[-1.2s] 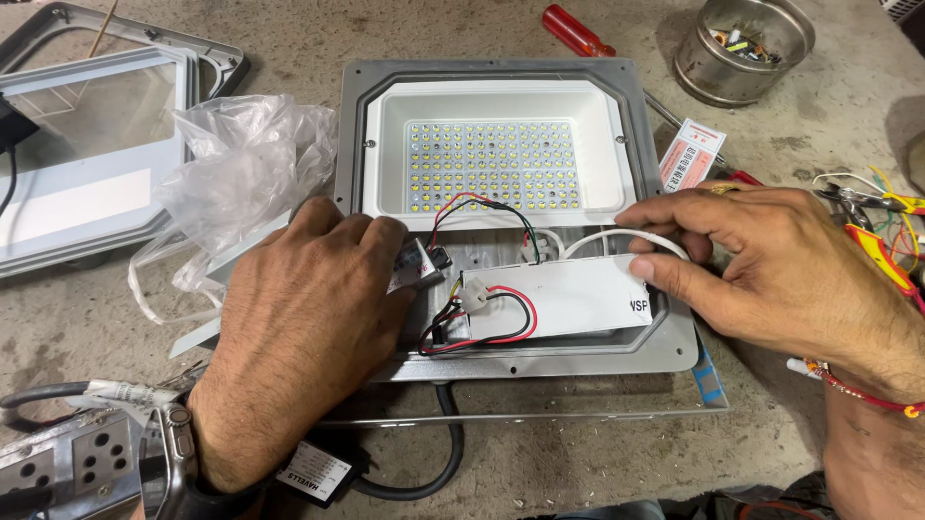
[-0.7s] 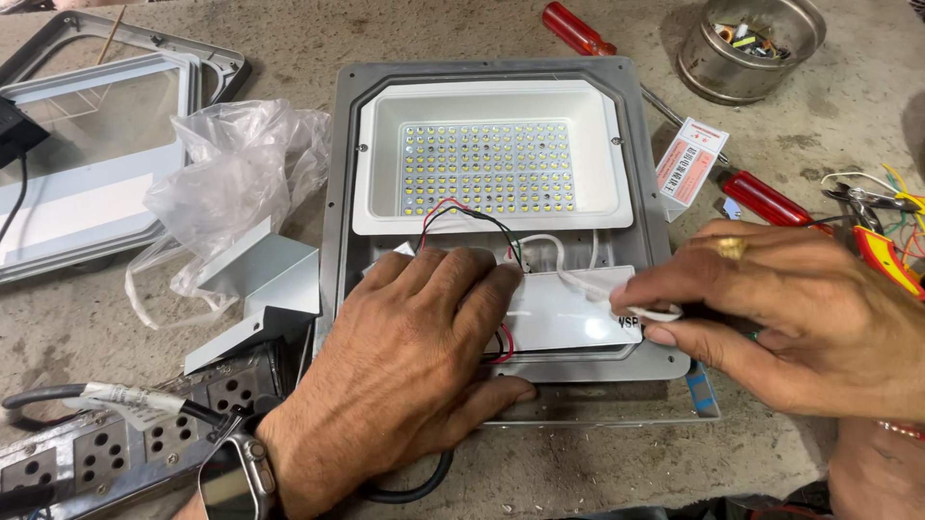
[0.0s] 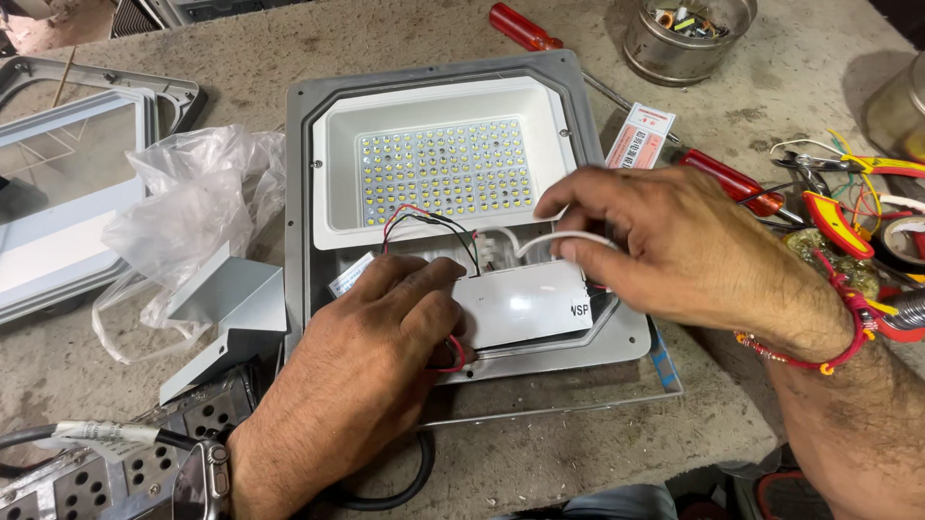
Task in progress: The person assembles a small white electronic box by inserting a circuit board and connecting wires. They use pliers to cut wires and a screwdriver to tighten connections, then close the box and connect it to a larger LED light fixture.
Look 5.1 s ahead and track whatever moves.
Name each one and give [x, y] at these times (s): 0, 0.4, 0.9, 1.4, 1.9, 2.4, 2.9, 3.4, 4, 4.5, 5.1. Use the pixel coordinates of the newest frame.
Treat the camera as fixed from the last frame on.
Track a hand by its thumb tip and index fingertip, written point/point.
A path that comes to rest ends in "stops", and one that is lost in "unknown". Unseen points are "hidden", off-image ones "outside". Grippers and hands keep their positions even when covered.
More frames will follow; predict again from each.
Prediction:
white rectangular LED driver box with wires: [513, 305] [527, 293] [528, 282] [549, 307] [528, 289] [507, 278] [505, 290] [567, 232] [561, 260] [570, 284] [587, 225]
left hand: [441, 365]/[454, 321] [490, 357]/[457, 274] [489, 342]/[457, 285] [493, 355]/[469, 314] [485, 348]/[441, 307] [468, 316]/[449, 266] [445, 261]/[436, 247] [416, 261]/[401, 216] [430, 277]/[422, 225] [462, 235]/[453, 236] [410, 231]/[410, 227]
right hand: [562, 259]/[551, 209] [587, 198]/[590, 155] [659, 252]/[583, 149] [597, 217]/[498, 218] [639, 182]/[583, 141] [632, 283]/[609, 156] [594, 315]/[567, 243] [634, 247]/[622, 189] [636, 281]/[610, 217] [655, 324]/[610, 245] [652, 241]/[637, 178]

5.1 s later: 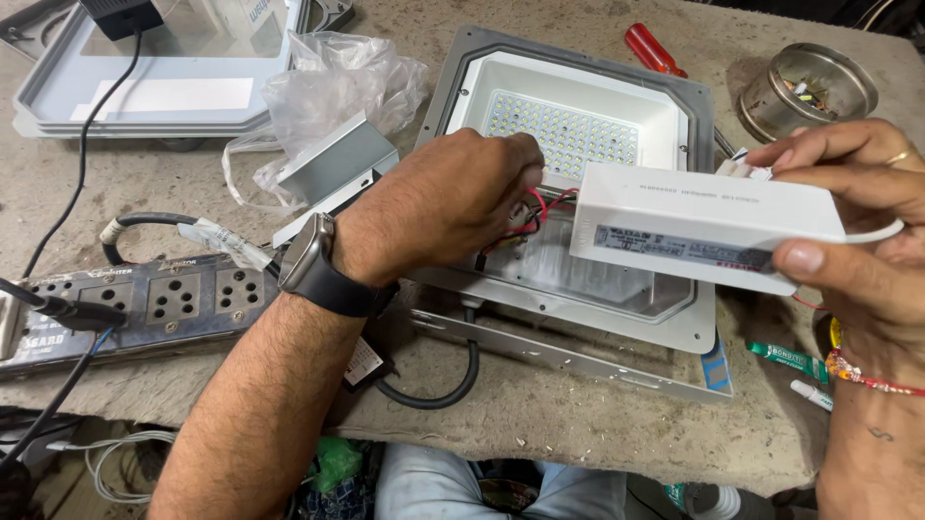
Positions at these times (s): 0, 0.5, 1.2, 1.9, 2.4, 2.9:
white rectangular LED driver box with wires: [701, 225] [716, 185] [727, 169] [727, 219] [610, 256] [587, 277]
left hand: [528, 184]/[523, 183] [466, 231]/[500, 207] [548, 260]/[582, 236] [632, 316]/[607, 313] [550, 270]/[537, 156] [527, 277]/[550, 224]
right hand: [763, 253]/[765, 197] [835, 184]/[813, 185] [850, 173]/[827, 163] [841, 189]/[816, 188] [673, 240]/[672, 248] [636, 277]/[625, 253]

